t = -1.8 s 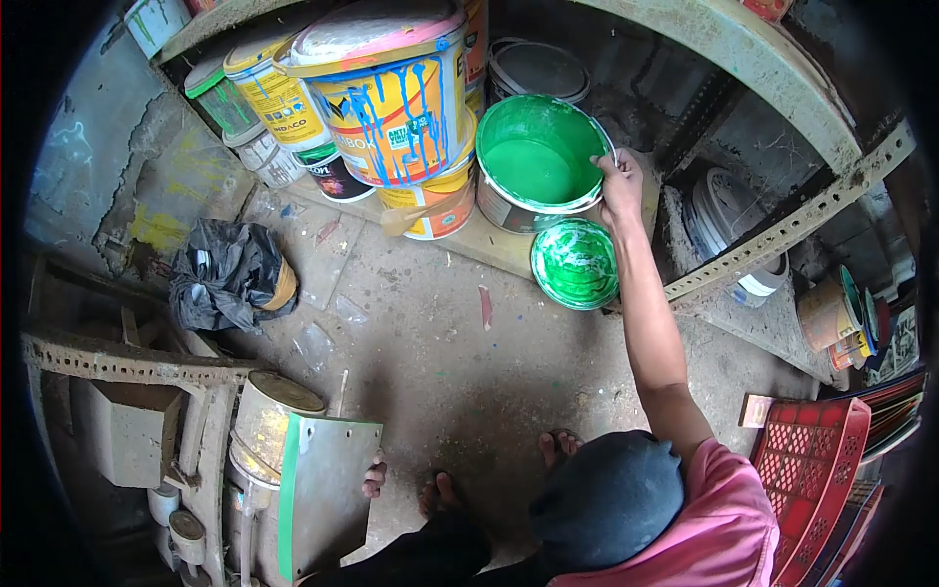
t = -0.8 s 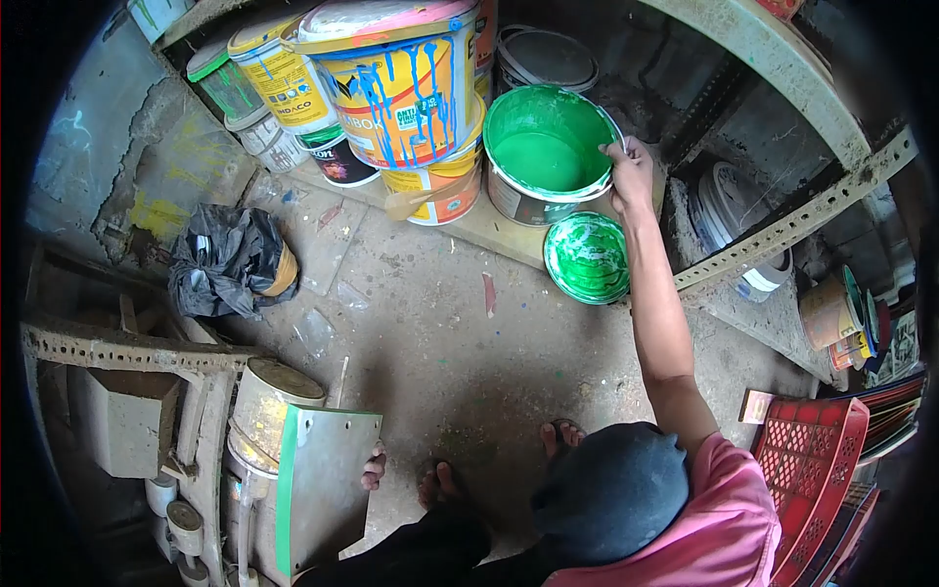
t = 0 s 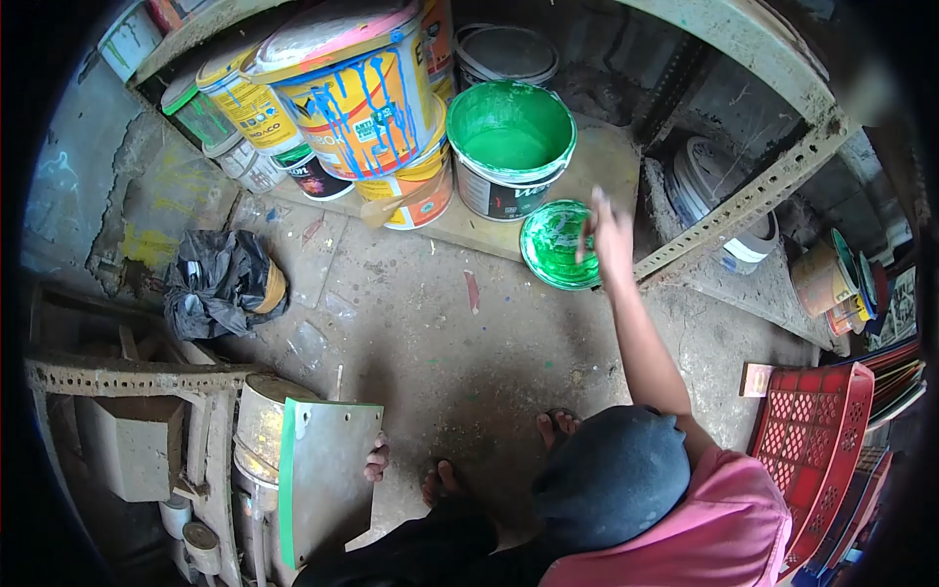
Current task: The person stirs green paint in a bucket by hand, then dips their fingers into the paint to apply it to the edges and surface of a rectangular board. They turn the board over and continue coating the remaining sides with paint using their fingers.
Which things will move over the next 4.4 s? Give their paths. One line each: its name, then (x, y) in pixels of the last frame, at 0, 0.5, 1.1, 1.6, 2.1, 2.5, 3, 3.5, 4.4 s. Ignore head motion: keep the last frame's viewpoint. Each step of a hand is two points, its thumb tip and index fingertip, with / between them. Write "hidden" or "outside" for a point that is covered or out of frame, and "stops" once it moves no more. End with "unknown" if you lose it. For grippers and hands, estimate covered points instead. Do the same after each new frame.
green rectangular metal board: (326, 477) (326, 471) (330, 473) (329, 471) (334, 459) (341, 388) (362, 357) (338, 359) (326, 345)
round green paint-covered lid: (565, 244) (570, 234) (595, 212) (582, 251) stops
left hand: (438, 459)/(429, 467) (431, 443)/(426, 453) (403, 386)/(408, 403) (401, 344)/(411, 367) (399, 322)/(414, 347) (322, 369)/(349, 390) (318, 349)/(347, 374) (362, 302)/(385, 338) (328, 292)/(377, 318)
right hand: (598, 190)/(587, 217) (581, 260)/(576, 277) (603, 209)/(604, 229) (608, 272)/(595, 287) (605, 301)/(598, 319) (565, 341)/(554, 352) (724, 379)/(688, 374) (528, 124)/(513, 132) (488, 326)/(493, 325)

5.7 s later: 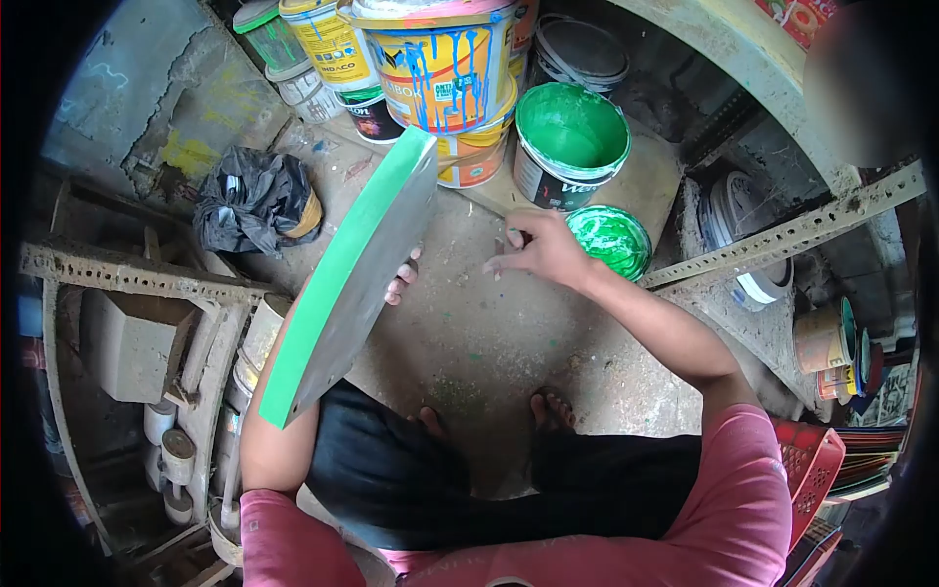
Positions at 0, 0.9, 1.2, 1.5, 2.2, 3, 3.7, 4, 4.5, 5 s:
green rectangular metal board: hidden hidden (338, 287) (334, 282) (339, 279) (384, 325) (443, 319) (446, 326) (450, 326) (451, 315)
right hand: (497, 257)/(526, 243) (561, 120)/(557, 115) (565, 140)/(556, 135) (559, 144)/(554, 138) (550, 120)/(550, 128) (555, 111)/(572, 134) (503, 406)/(490, 324) (477, 429)/(469, 343) (489, 415)/(476, 318) (472, 439)/(464, 320)

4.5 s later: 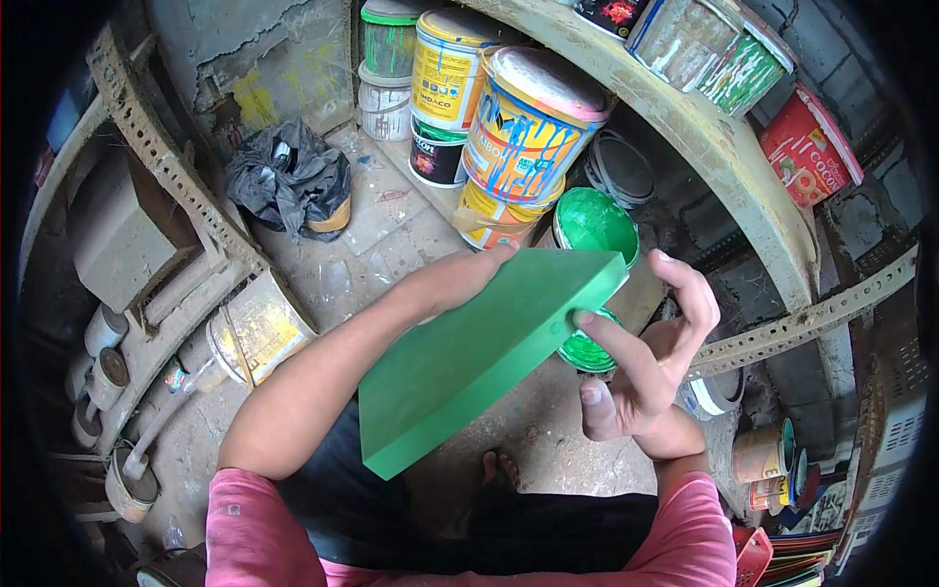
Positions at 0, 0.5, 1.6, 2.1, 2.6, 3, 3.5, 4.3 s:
green rectangular metal board: (483, 349) (480, 343) (478, 338) (475, 340) (471, 339) (467, 337) (468, 336) (476, 331)
right hand: (578, 382)/(582, 317) (565, 397)/(563, 321) (583, 389)/(573, 302) (633, 334)/(618, 253) (612, 355)/(595, 272) (646, 350)/(632, 271) (619, 345)/(648, 309) (538, 435)/(536, 328)

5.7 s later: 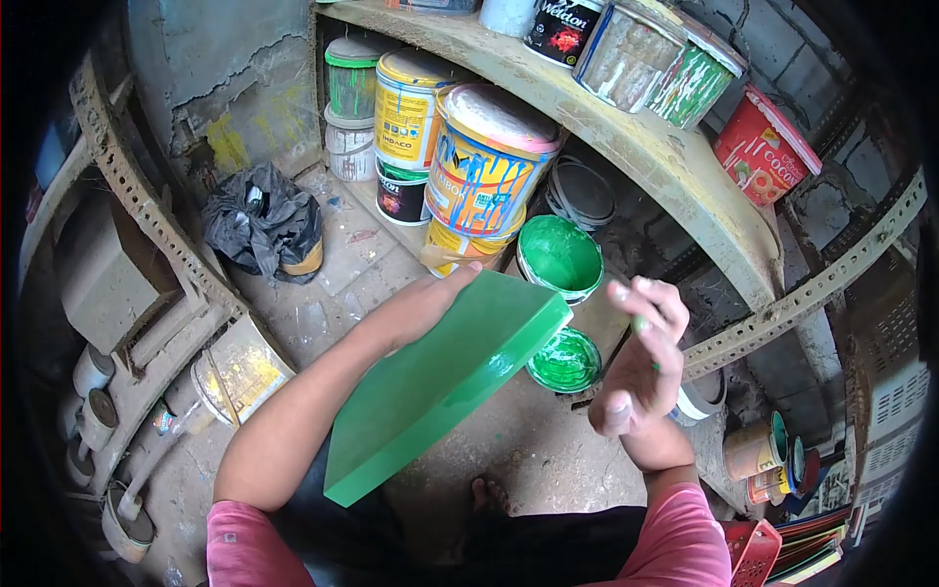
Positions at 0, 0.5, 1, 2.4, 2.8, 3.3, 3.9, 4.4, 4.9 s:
green rectangular metal board: (440, 379) (424, 375) (413, 366) (359, 324) (369, 320) (370, 322) (380, 330) (393, 333) (394, 339)
left hand: (475, 267)/(479, 304) (478, 263)/(481, 300) (468, 248)/(472, 281) (399, 230)/(396, 275) (412, 236)/(411, 266) (415, 234)/(416, 268) (427, 225)/(409, 277) (442, 224)/(443, 267) (438, 228)/(437, 260)
right hand: (602, 402)/(637, 313) (566, 446)/(632, 352) (599, 315)/(613, 326) (560, 272)/(554, 269) (561, 270)/(554, 269) (557, 256)/(555, 253) (558, 282)/(554, 280) (570, 288)/(559, 286) (569, 291)/(567, 284)

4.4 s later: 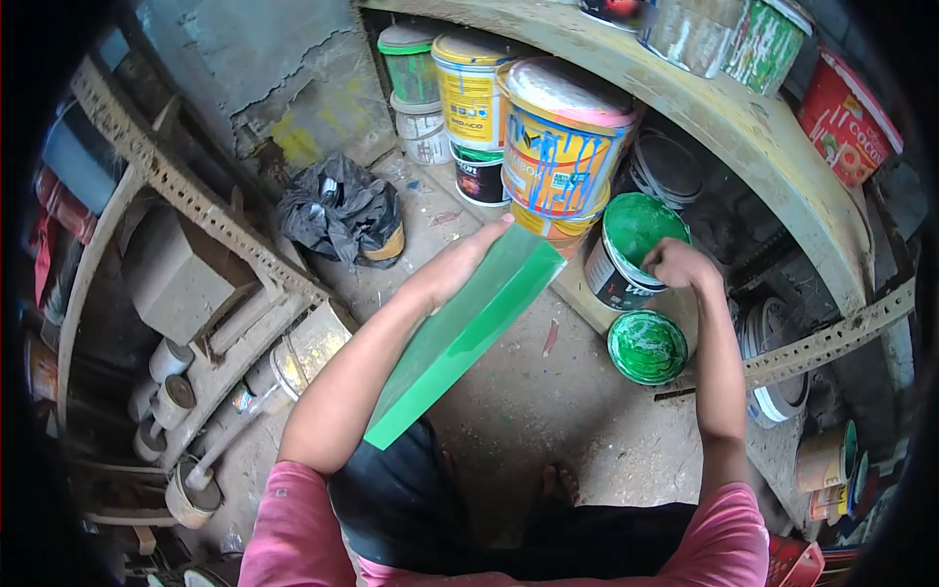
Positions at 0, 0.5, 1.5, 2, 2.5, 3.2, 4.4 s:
green rectangular metal board: (464, 326) (464, 332) (483, 339) (485, 341) (485, 340) (488, 339) (495, 340)
left hand: (511, 212)/(517, 255) (506, 217)/(511, 248) (509, 225)/(529, 251) (509, 229)/(521, 259) stops
right hand: (656, 273)/(645, 270) (655, 277)/(654, 269) (558, 421)/(577, 354) (565, 400)/(580, 331) (555, 412)/(566, 332) (567, 385)/(579, 297) (528, 443)/(544, 344)

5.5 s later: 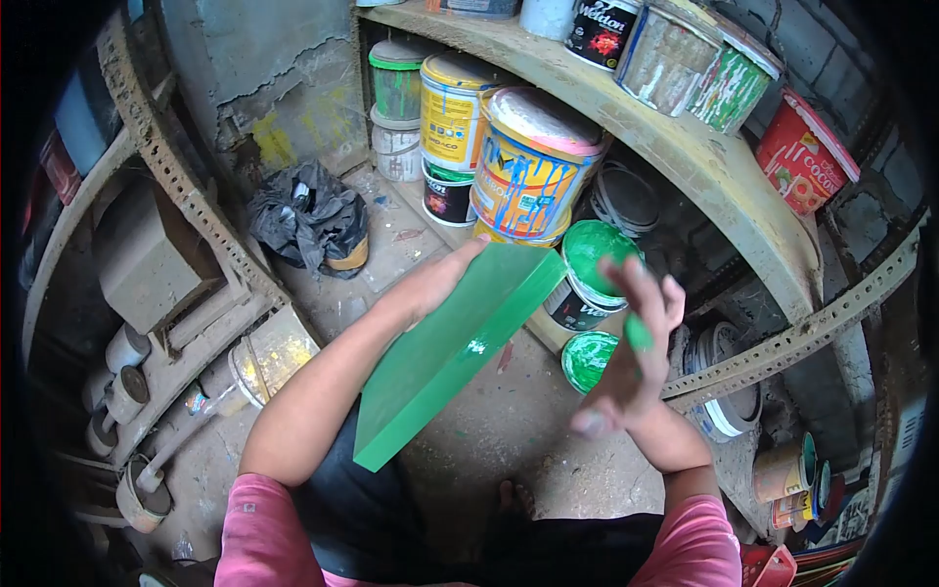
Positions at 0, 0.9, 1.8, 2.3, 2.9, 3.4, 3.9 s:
green rectangular metal board: (452, 342) (446, 339) (498, 356) (500, 363) (502, 374) (508, 376) (451, 338)
left hand: (483, 239)/(494, 266) (459, 316)/(487, 333) (521, 264)/(526, 291) (507, 259)/(528, 292) (502, 261)/(504, 306) (502, 257)/(492, 306) (460, 219)/(469, 262)
right hand: (576, 419)/(621, 312) (483, 458)/(511, 297) (595, 398)/(663, 275) (638, 421)/(729, 320) (662, 351)/(739, 278) (559, 400)/(723, 297) (624, 244)/(615, 242)

